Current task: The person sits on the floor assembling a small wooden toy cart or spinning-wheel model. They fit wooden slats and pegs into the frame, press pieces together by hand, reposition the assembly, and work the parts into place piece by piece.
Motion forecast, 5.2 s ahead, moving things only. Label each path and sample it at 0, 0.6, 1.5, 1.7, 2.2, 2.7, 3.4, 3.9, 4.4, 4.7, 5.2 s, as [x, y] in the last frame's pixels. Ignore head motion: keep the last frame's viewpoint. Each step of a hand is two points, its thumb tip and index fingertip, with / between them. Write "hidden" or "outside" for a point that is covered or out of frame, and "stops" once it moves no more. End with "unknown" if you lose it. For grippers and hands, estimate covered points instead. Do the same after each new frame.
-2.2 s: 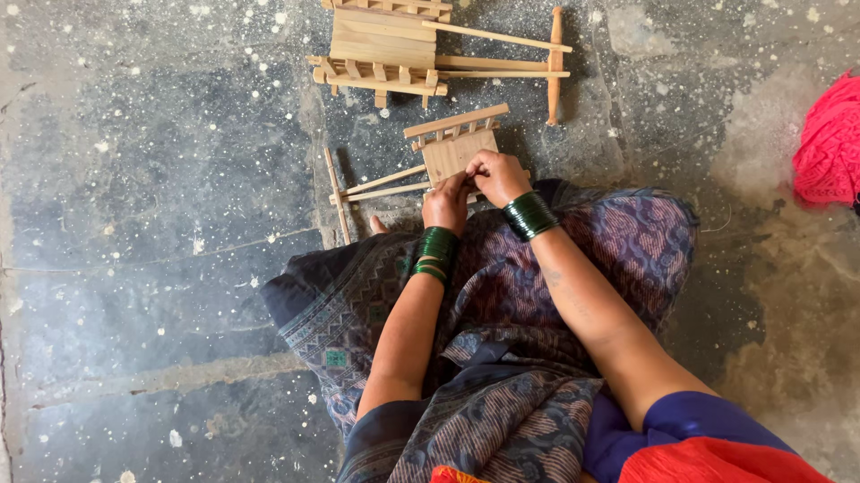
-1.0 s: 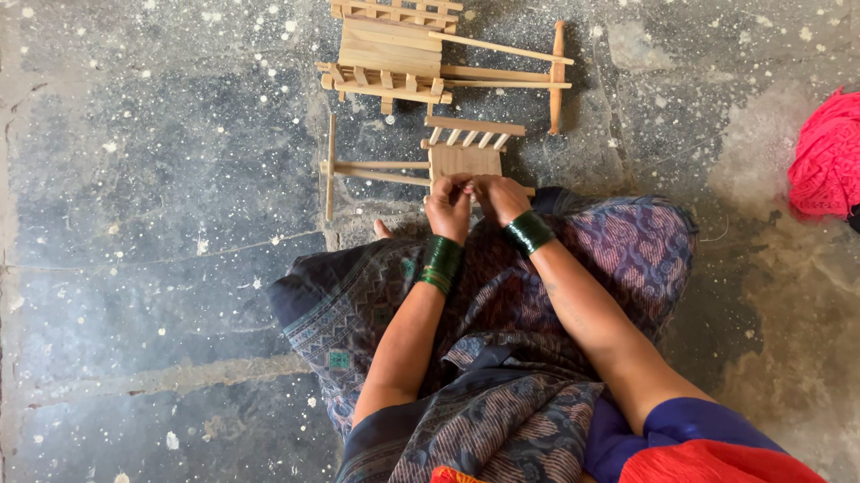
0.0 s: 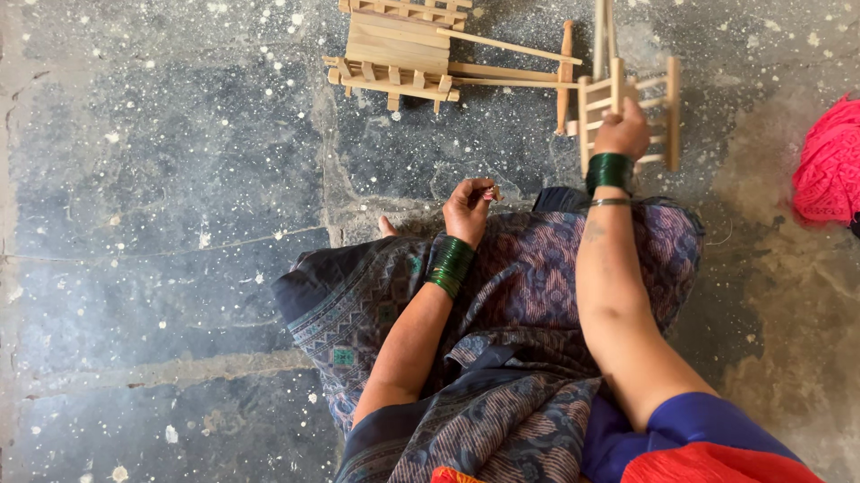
small wooden toy cart: [629, 113] [636, 144] stops
large wooden toy cart: [421, 54] [421, 54] [415, 65] [400, 70] [398, 69] [397, 69] [392, 58] [385, 55] [388, 55] [388, 54] [389, 62]
small piece of sandpaper: [493, 195] [490, 196] [492, 194] [486, 197] hidden hidden [558, 126] [538, 122] hidden hidden hidden
left hand: [488, 193]/[490, 184] [488, 192]/[488, 187] [489, 189]/[490, 184] [483, 193]/[482, 186] [461, 186]/[456, 174] [481, 216]/[472, 192] [457, 179]/[454, 177] [447, 180]/[441, 170] [429, 174]/[448, 166] [431, 171]/[450, 164] [430, 182]/[442, 176]
right hand: [610, 106]/[622, 90] [613, 96]/[618, 73] [514, 151]/[514, 156] [480, 197]/[477, 197] [462, 191]/[451, 174] [504, 138]/[500, 134] [551, 111]/[556, 98] [540, 117]/[543, 106] [469, 175]/[467, 170] [473, 169]/[468, 162] [468, 178]/[463, 171]

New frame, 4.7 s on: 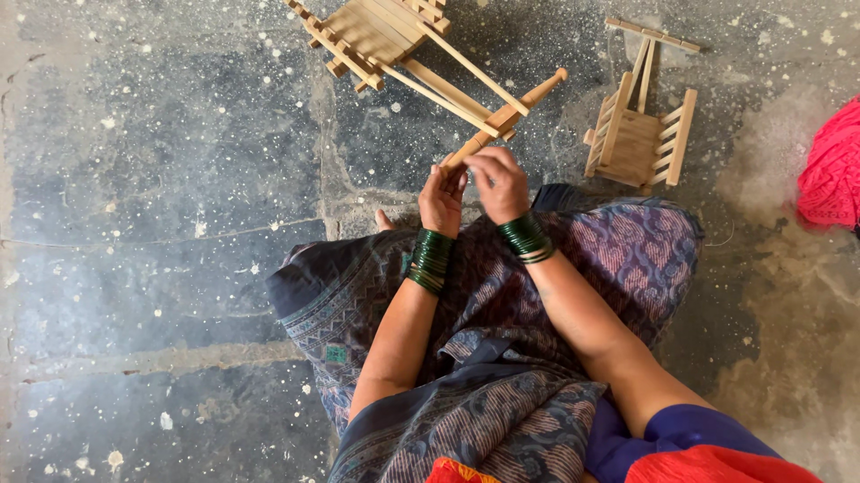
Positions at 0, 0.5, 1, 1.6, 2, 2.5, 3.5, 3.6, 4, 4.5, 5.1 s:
large wooden toy cart: [390, 43] [391, 52] [393, 60] [397, 63] [391, 61] stops
small piece of sandpaper: hidden hidden [498, 170] [502, 167] hidden hidden hidden [532, 146] [522, 142] [534, 127] [522, 140]
left hand: [431, 164]/[450, 157] [430, 175]/[442, 169] [454, 179]/[451, 182] [460, 176]/[459, 175] [430, 171]/[440, 177] [443, 178]/[446, 175] [443, 177]/[447, 176] [443, 177]/[447, 176] [438, 175]/[443, 173] [442, 181]/[447, 177] [412, 187]/[429, 181]
right hand: [473, 164]/[469, 156] [468, 172]/[464, 165] [500, 168]/[498, 160] [502, 165]/[500, 160] [498, 163]/[497, 156] [508, 156]/[507, 152] [526, 143]/[525, 143] [534, 145]/[536, 138] [526, 137]/[523, 129] [533, 126]/[526, 130] [519, 140]/[513, 140]

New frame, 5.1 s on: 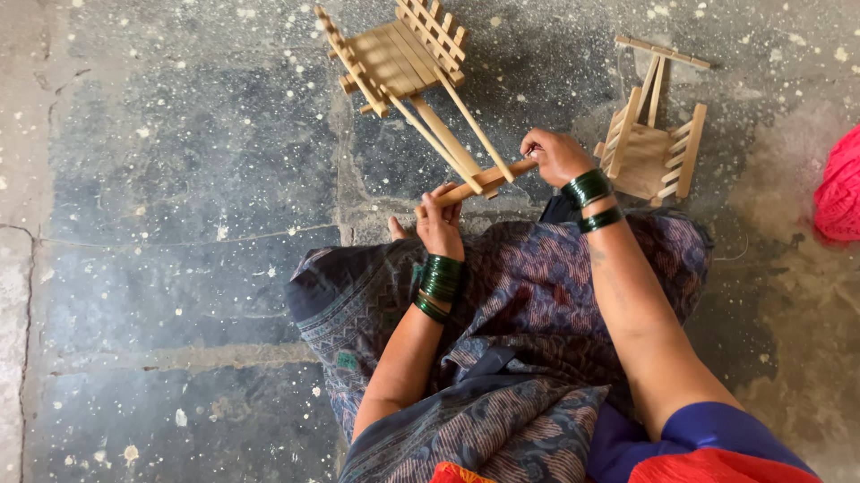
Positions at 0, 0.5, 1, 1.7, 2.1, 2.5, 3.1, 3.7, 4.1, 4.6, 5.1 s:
large wooden toy cart: [406, 76] [473, 85] [483, 95] [503, 118] stops
small piece of sandpaper: [533, 153] [512, 181] [486, 215] [430, 213] [443, 188] [456, 165] hidden hidden hidden hidden [504, 148]
left hand: [425, 198]/[442, 192] [399, 196]/[420, 182] [382, 177]/[374, 165] [375, 176]/[387, 156] [382, 177]/[395, 161] [376, 182]/[383, 164] [374, 183]/[383, 165] [384, 185]/[393, 168] [384, 185]/[390, 167] [382, 187]/[393, 167] [389, 183]/[390, 166]
right hand: [531, 153]/[525, 153] [528, 202]/[522, 206] [489, 215]/[479, 211] [433, 215]/[424, 206] [432, 173]/[431, 166] [454, 164]/[453, 163] [448, 165]/[447, 167] [472, 153]/[471, 159] [488, 147]/[485, 158] [425, 182]/[424, 184] [502, 143]/[501, 145]

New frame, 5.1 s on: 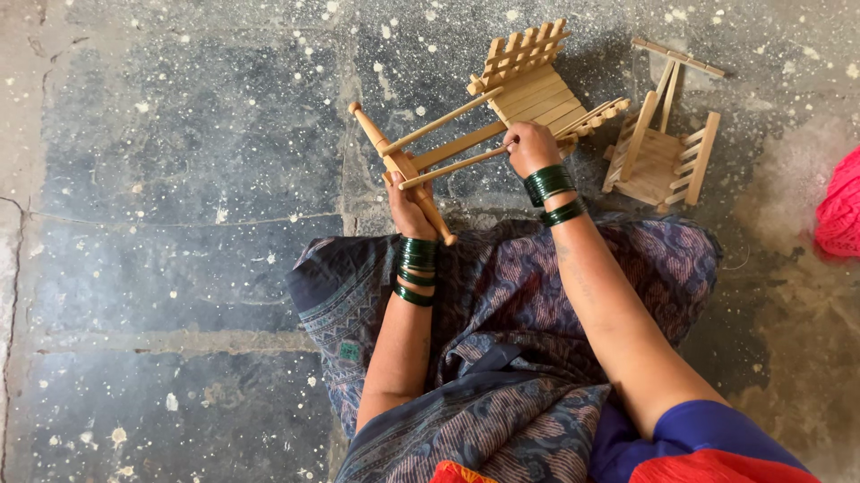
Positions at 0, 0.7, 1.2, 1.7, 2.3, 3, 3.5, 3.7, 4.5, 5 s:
large wooden toy cart: [519, 114] [520, 114] [520, 115] [524, 115] [526, 114] [520, 133] [499, 151] [497, 160] [506, 151] [505, 151]
left hand: [393, 174]/[395, 157] [397, 175]/[396, 157] [392, 173]/[395, 156] [402, 173]/[404, 156] [404, 177]/[404, 160] [376, 163]/[392, 144] [412, 174]/[366, 132] [397, 155]/[365, 143] [400, 138]/[373, 119] [403, 136]/[376, 117]
right hand: [509, 140]/[508, 142] [502, 140]/[495, 129] [451, 160]/[444, 161] [495, 146]/[485, 152] [480, 153]/[471, 158] [476, 166]/[471, 159] [438, 170]/[438, 160] [434, 180]/[431, 170] [431, 113]/[425, 111] [396, 91]/[394, 96]

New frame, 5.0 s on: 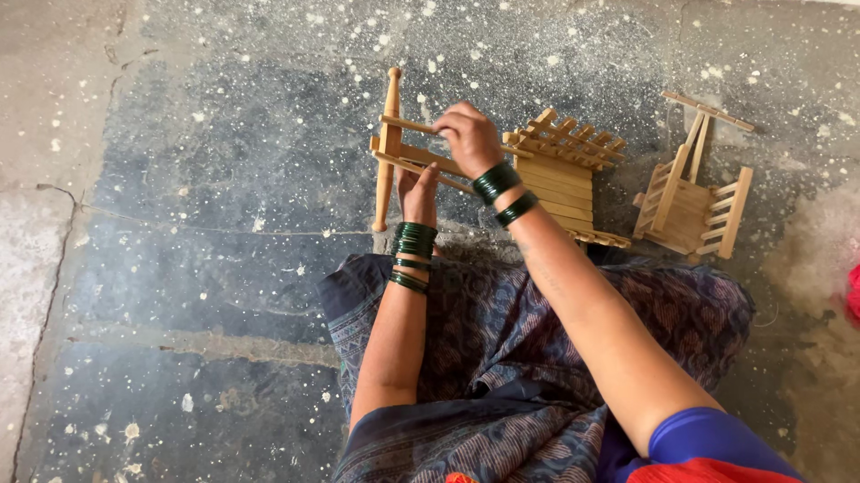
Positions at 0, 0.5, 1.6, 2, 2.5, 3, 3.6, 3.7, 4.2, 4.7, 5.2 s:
small piece of sandpaper: hidden [510, 145] [502, 144] [499, 143] [515, 149] [514, 149] [448, 134] [443, 132] hidden hidden hidden
right hand: [435, 122]/[432, 126] [507, 142]/[504, 142] [442, 131]/[445, 130] [488, 142]/[490, 140] [501, 147]/[503, 146] [504, 145]/[502, 144] [437, 130]/[439, 131] [429, 130]/[432, 129] [392, 118]/[393, 116] [374, 106]/[379, 112] [377, 146]/[378, 145]

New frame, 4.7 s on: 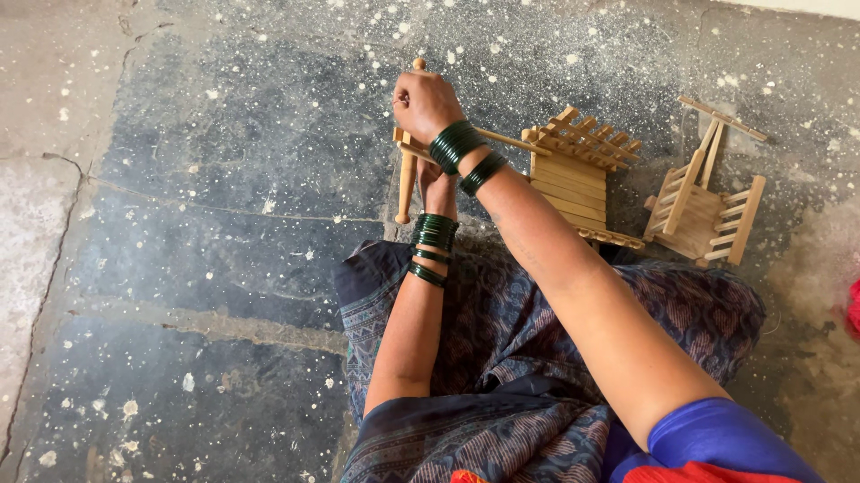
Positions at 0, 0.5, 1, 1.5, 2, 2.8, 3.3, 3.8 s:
small piece of sandpaper: hidden hidden hidden [460, 174] [487, 190] [442, 138] [442, 140] hidden
left hand: [462, 155]/[437, 132] [459, 163]/[438, 128] [458, 147]/[442, 132] [449, 171]/[437, 136] [438, 159]/[431, 144] [442, 151]/[438, 140] [443, 149]/[442, 137] [434, 150]/[446, 142]
right hand: [391, 94]/[396, 100] [392, 134]/[393, 133] [421, 154]/[419, 156] [463, 173]/[459, 174] [487, 192]/[482, 192] [442, 131]/[438, 132] [448, 137]/[441, 137] [439, 145]/[438, 147]

